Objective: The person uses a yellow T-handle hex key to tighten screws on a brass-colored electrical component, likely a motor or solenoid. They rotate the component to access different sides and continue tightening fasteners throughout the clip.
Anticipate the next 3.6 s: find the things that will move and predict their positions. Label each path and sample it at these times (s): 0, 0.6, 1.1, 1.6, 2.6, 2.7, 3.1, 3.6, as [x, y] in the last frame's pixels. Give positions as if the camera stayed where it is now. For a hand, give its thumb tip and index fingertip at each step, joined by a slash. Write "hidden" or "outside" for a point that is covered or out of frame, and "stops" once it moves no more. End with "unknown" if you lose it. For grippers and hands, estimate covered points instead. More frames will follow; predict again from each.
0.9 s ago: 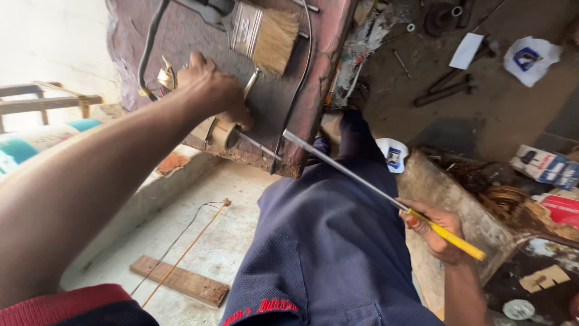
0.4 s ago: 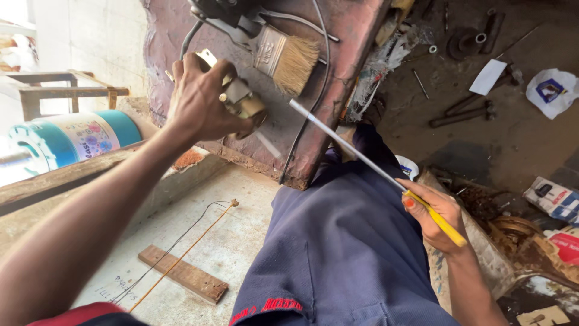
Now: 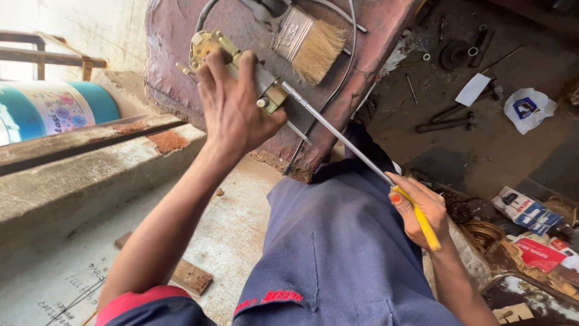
yellow T-handle wrench: [364, 158] [342, 143] [346, 155] [346, 152] [329, 153] [328, 146] [355, 172] [339, 156]
brass-colored wiper motor: [240, 74] [236, 65] [232, 71] [231, 61] stops
left hand: [277, 110]/[249, 56] [283, 93]/[245, 48] [287, 93]/[244, 43] [286, 96]/[246, 48] stops
right hand: [391, 192]/[391, 172] [362, 178]/[368, 161] [393, 173]/[376, 169] [389, 184]/[368, 177] [345, 195]/[360, 186] [342, 194]/[352, 178] [367, 225]/[369, 206] [363, 206]/[366, 189]

